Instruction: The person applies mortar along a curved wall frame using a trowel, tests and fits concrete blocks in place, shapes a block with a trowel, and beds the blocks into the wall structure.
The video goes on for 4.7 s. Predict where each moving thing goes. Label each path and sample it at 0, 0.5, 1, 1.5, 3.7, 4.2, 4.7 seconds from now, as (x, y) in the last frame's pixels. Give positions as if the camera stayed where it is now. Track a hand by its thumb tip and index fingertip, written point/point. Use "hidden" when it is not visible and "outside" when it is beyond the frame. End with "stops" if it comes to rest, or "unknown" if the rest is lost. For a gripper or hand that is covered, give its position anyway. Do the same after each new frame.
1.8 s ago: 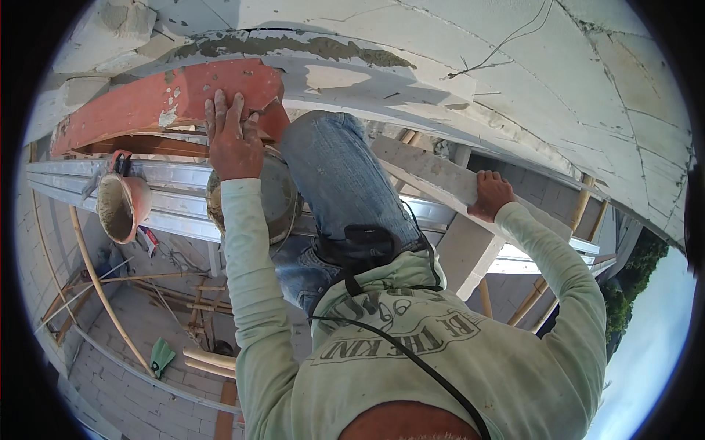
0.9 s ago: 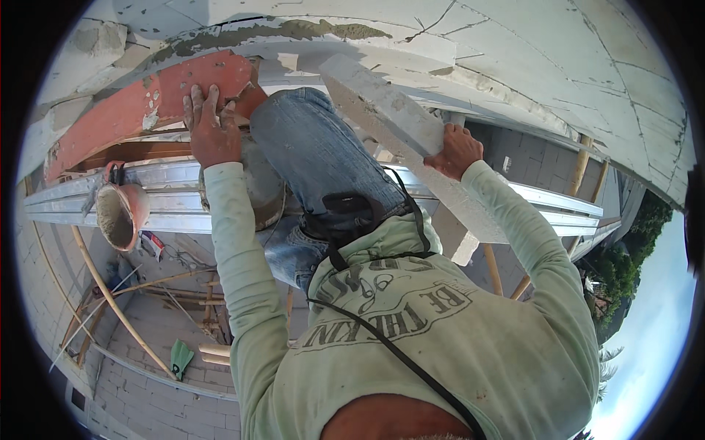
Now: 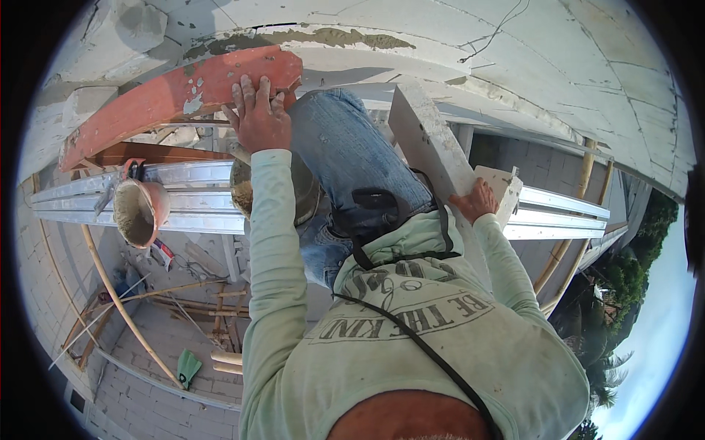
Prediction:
long white concrete block: (438, 163) (457, 162) (455, 166) (445, 161) stops
right hand: (453, 197)/(477, 182) (452, 225)/(475, 218) (443, 244)/(457, 242) (449, 238)/(459, 234) unknown

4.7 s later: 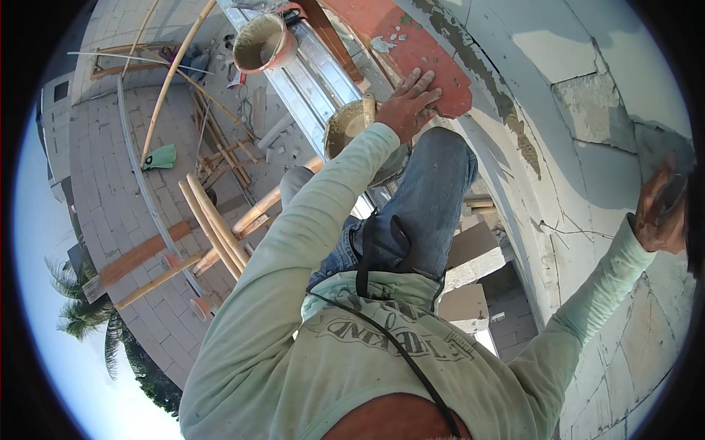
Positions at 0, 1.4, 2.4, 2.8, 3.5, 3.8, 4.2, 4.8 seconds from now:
pointed masonry trowel: (369, 111) (369, 111) (369, 111) (369, 111) (369, 111) (369, 111) (361, 116) (358, 143)
left hand: (428, 108)/(441, 89) (421, 125)/(436, 100) (387, 47)/(405, 36) outside outside outside outside unknown

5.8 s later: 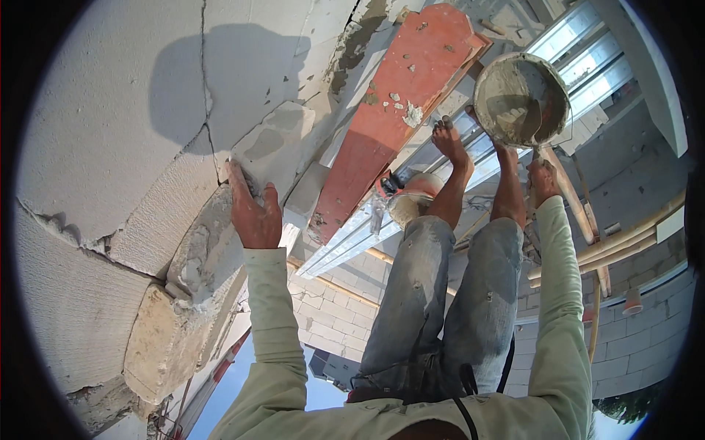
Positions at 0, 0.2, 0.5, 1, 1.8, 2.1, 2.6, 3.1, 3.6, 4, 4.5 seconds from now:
pointed masonry trowel: (538, 130) (538, 134) (532, 130) (528, 131) (373, 91) (353, 81) (357, 71) (354, 73) (368, 72) (331, 96) (331, 95)
left hand: (268, 185)/(234, 158) (267, 185)/(233, 159) (262, 185)/(231, 158) (263, 185)/(230, 158) (266, 185)/(232, 160) (264, 186)/(231, 161) (261, 185)/(230, 158) (261, 189)/(231, 163) stops
right hand: (529, 172)/(530, 172) (528, 171)/(532, 170) (527, 162)/(533, 162) (517, 163)/(518, 164) (371, 164)/(394, 138) (344, 149)/(358, 127) (336, 147)/(347, 131) (330, 150)/(345, 131) (339, 149)/(360, 127) (330, 160)/(346, 139) (322, 159)/(339, 144)

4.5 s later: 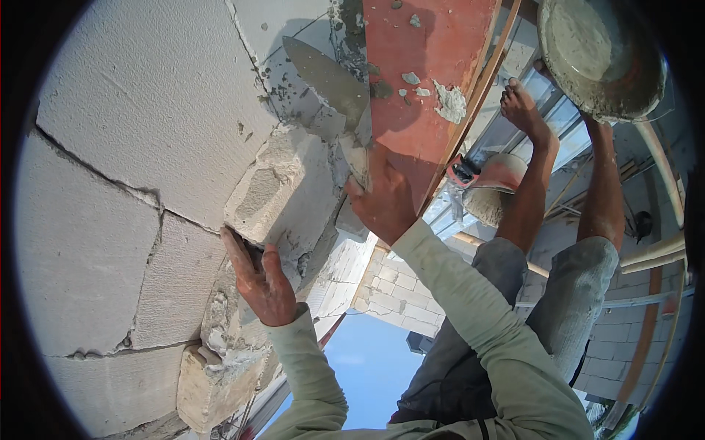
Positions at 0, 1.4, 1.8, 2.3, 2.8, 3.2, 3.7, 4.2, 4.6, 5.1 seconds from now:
pointed masonry trowel: (336, 93) (336, 79) (345, 76) (344, 151) (327, 127) (321, 130) (333, 118) (321, 109) (328, 127) (333, 145)
right hand: (348, 181)/(366, 157) (343, 192)/(366, 169) (350, 187)/(370, 164) (372, 193)/(377, 187) (354, 189)/(368, 172) (361, 198)/(368, 178) (368, 193)/(374, 172) (367, 188)/(376, 176) (367, 206)/(376, 182) (370, 198)/(375, 188)

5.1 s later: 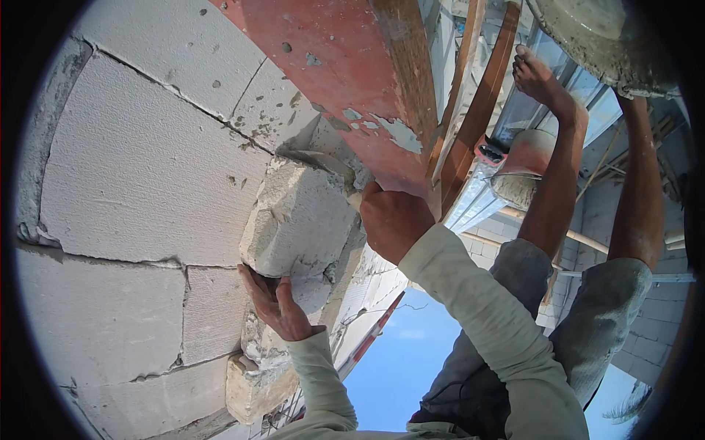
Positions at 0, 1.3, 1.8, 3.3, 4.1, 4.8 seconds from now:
pointed masonry trowel: (328, 167) (317, 126) (351, 182) (342, 174) (333, 175) (351, 192)
right hand: (374, 215)/(378, 204) (367, 203)/(376, 186) (385, 209)/(387, 203) (383, 217)/(386, 210) (376, 214)/(377, 207) (383, 210)/(385, 201)

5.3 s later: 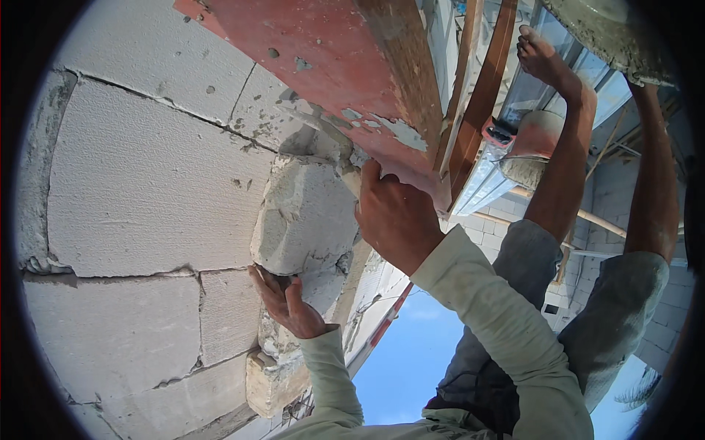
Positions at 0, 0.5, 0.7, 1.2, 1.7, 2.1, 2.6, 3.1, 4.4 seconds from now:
pointed masonry trowel: (331, 137) (333, 156) (315, 154) (320, 152) (319, 143) (304, 140) (318, 148) (318, 154) (361, 155)
right hand: (375, 204)/(382, 183) (367, 210)/(376, 174) (366, 211)/(374, 185) (368, 208)/(375, 186) (361, 203)/(370, 184) (362, 208)/(369, 189) (368, 205)/(373, 185) (369, 213)/(375, 191) (406, 228)/(415, 211)

